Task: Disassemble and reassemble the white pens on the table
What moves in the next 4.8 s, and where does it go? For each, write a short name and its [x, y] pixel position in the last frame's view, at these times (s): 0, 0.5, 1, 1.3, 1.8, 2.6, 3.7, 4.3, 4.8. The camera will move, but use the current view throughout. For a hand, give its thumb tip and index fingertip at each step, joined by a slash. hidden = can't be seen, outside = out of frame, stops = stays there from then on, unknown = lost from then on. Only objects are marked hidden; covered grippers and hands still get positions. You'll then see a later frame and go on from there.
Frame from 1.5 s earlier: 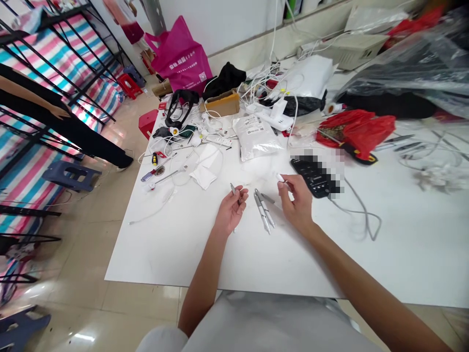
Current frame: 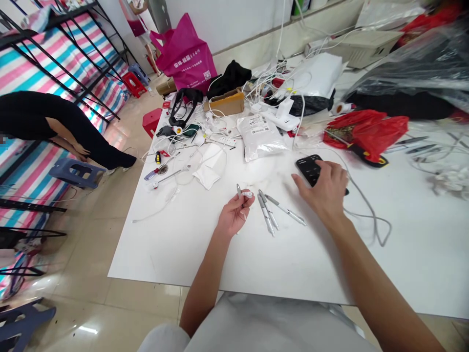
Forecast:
white pen barrel: [295, 216] [295, 216] [295, 216] [295, 216] [295, 216] [277, 202] [275, 186] [290, 197] [281, 205]
thin white pen insert: [247, 194] [252, 197] [253, 194] [249, 191] [249, 192] [258, 198] [251, 195] [254, 197] [259, 199]
left hand: [245, 197]/[247, 193] [248, 199]/[251, 194] [249, 198]/[251, 194] [244, 195]/[246, 190] [244, 195]/[247, 190] [254, 197]/[260, 196] [247, 195]/[249, 193] [251, 197]/[253, 195] [256, 200]/[258, 198]
right hand: [294, 177]/[313, 164] [305, 176]/[329, 165] [304, 176]/[325, 167] [295, 180]/[303, 171] [279, 187]/[285, 171] [269, 204]/[263, 196] [277, 189]/[280, 188] [269, 199]/[274, 195] [266, 202]/[264, 201]

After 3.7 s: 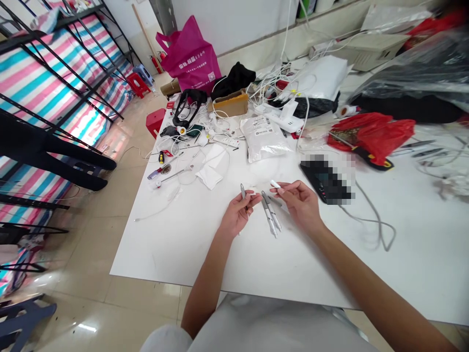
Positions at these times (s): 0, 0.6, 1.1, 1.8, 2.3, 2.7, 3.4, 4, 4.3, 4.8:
silver pen tip section: [243, 192] [245, 192] [251, 195] [248, 194] [252, 195] [248, 192] [254, 197] [239, 194] [242, 196] [249, 197]
white pen barrel: [278, 187] [293, 198] [285, 206] [291, 202] [280, 205] [286, 193] [276, 208] [293, 193] [282, 205] [272, 212]
thin white pen insert: [254, 196] [257, 197] [262, 199] [262, 198] [263, 200] [262, 196] [262, 203] [272, 199] [265, 201] [259, 206]
left hand: [250, 195]/[252, 193] [254, 197]/[256, 196] [259, 200]/[261, 199] [258, 199]/[261, 198] [260, 200]/[265, 197] [255, 196]/[263, 194] [261, 202]/[268, 196] [240, 192]/[249, 191] [244, 194]/[248, 199] [253, 196]/[252, 205]
right hand: [281, 189]/[283, 189] [272, 199]/[277, 196] [270, 202]/[267, 201] [271, 200]/[268, 198] [265, 203]/[262, 201] [271, 195]/[270, 195] [265, 207]/[259, 203] [275, 193]/[275, 195] [266, 204]/[264, 203] [262, 212]/[256, 207]

